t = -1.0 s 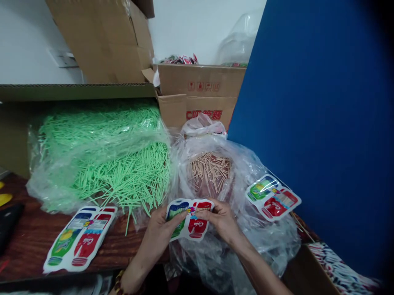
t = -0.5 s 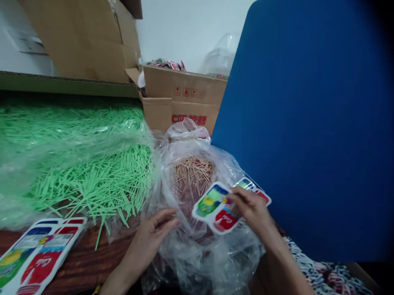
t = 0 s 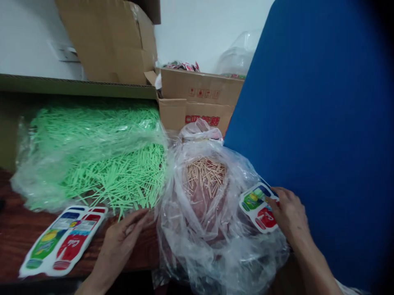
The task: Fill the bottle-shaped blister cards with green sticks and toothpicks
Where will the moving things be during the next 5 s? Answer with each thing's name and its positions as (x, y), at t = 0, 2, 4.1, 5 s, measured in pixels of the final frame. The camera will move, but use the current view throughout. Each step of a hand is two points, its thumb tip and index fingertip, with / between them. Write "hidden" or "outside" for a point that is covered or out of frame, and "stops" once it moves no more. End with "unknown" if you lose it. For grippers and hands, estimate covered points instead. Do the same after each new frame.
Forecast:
bottle-shaped blister card: (63, 241) (11, 253) outside outside
bunch of green sticks: hidden (144, 182) (117, 222) (121, 232)
left hand: (144, 220)/(148, 212) (39, 224)/(32, 227) (111, 256)/(119, 262) (110, 259)/(116, 261)
right hand: (266, 195)/(267, 188) (140, 183)/(140, 187) (115, 216)/(121, 212) (115, 235)/(115, 234)

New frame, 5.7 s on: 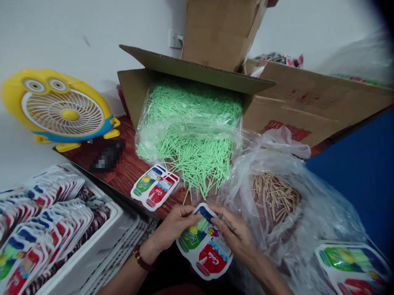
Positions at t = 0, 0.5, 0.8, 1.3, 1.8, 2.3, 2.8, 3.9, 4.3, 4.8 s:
bottle-shaped blister card: (204, 243) (207, 240) (206, 235) (210, 226) (215, 229) (226, 243) (242, 237) (242, 233) (238, 230) (235, 232)
bunch of green sticks: (202, 222) (201, 224) (200, 221) (202, 214) (206, 216) (220, 221) hidden hidden hidden hidden
left hand: (204, 217)/(205, 223) (203, 214)/(206, 223) (203, 216)/(205, 219) (208, 223)/(209, 217) (212, 224)/(212, 222) (238, 233)/(230, 218) (249, 229)/(245, 231) (245, 226)/(239, 232) (243, 224)/(236, 228) (241, 225)/(234, 230)
right hand: (214, 222)/(206, 208) (213, 217)/(203, 214) (210, 214)/(206, 220) (215, 217)/(213, 208) (224, 217)/(224, 221) (236, 224)/(235, 226) (251, 221)/(253, 229) (291, 196)/(288, 202) (291, 188)/(286, 189) (280, 191)/(280, 189)

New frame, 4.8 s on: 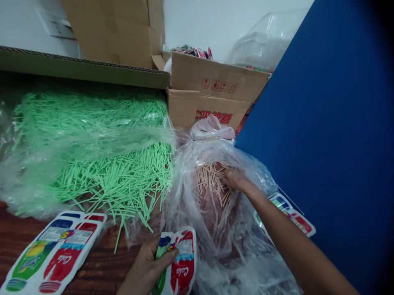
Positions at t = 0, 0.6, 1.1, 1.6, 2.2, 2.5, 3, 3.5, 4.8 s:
bottle-shaped blister card: (175, 261) (171, 272) (167, 284) (168, 286) (164, 289) (163, 288) (166, 294) (168, 294) outside
bunch of toothpicks: hidden hidden hidden hidden hidden (216, 187) (208, 209) (209, 213) (204, 243)
left hand: (180, 249)/(176, 256) (172, 258)/(172, 264) (171, 268)/(169, 272) (172, 270)/(170, 275) (170, 270)/(167, 276) (167, 270)/(165, 275) (171, 272)/(169, 280) (173, 273)/(171, 283) (172, 293)/outside
right hand: (222, 178)/(223, 175) (222, 179)/(224, 183) (217, 200)/(217, 201) (224, 194)/(221, 193) (212, 196)/(210, 196) (213, 189)/(213, 192) (209, 210)/(205, 207) (208, 216)/(203, 218) (199, 247)/(189, 245)

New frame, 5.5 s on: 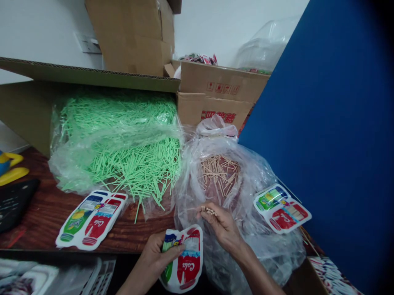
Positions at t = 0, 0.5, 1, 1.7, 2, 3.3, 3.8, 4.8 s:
bottle-shaped blister card: (182, 258) (182, 258) (182, 256) (177, 265) (176, 250) (178, 235) (206, 221) (262, 206)
bunch of toothpicks: (208, 211) (220, 188) (226, 181) (198, 213) (191, 213) hidden hidden hidden
left hand: (185, 245)/(180, 254) (184, 246)/(180, 256) (184, 243)/(181, 252) (180, 249)/(180, 250) (180, 240)/(181, 236) (186, 225)/(183, 225) (191, 217)/(191, 217) (92, 210)/(90, 206)
right hand: (203, 212)/(195, 210) (216, 189)/(214, 193) (223, 181)/(220, 184) (194, 208)/(191, 208) (193, 212)/(187, 202) (193, 219)/(193, 226) (219, 208)/(218, 213) (202, 194)/(198, 191)

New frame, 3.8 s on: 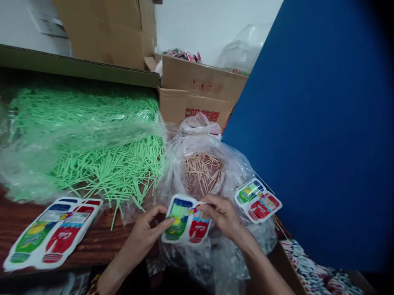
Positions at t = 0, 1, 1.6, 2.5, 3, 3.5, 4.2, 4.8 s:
bottle-shaped blister card: (187, 220) (239, 201) stops
bottle-shaped blister card: (52, 234) (52, 234) (52, 234) (29, 244) (83, 252) (98, 256) (108, 268) (122, 267)
bunch of green sticks: hidden hidden hidden hidden (137, 175) (138, 192) (138, 196) (141, 191)
left hand: (172, 219)/(172, 218) (54, 222)/(52, 218) (45, 221)/(41, 216) (14, 228)/(5, 232) (58, 238)/(70, 226) (74, 243)/(89, 231) (88, 251)/(96, 247) (104, 243)/(110, 243)
right hand: (200, 206)/(200, 212) (184, 194)/(180, 191) (123, 181)/(119, 176) (127, 171)/(122, 173) (132, 174)/(135, 175) (134, 190)/(135, 187) (136, 192)/(135, 196) (138, 184)/(141, 182)

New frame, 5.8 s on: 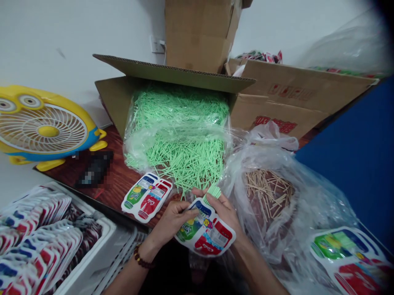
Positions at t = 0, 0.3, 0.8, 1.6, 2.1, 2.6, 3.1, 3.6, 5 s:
bottle-shaped blister card: (205, 229) (207, 221) (207, 206) (200, 205) (206, 211) (204, 205) (215, 214) (229, 225) (243, 243)
bunch of green sticks: (212, 193) (208, 189) (202, 190) (195, 194) (201, 200) (202, 196) (209, 203) (218, 209) (235, 221)
left hand: (200, 212)/(200, 218) (200, 202)/(202, 201) (199, 193)/(202, 194) (191, 192)/(194, 200) (199, 194)/(201, 204) (207, 207)/(210, 196) (217, 216)/(216, 205) (224, 220)/(223, 213) (244, 233)/(241, 227)
right hand: (208, 195)/(205, 191) (211, 179)/(205, 178) (206, 175)/(202, 174) (211, 189)/(201, 182) (209, 195)/(201, 193) (220, 190)/(214, 183) (222, 205)/(222, 206) (226, 205)/(226, 205) (247, 213)/(248, 221)

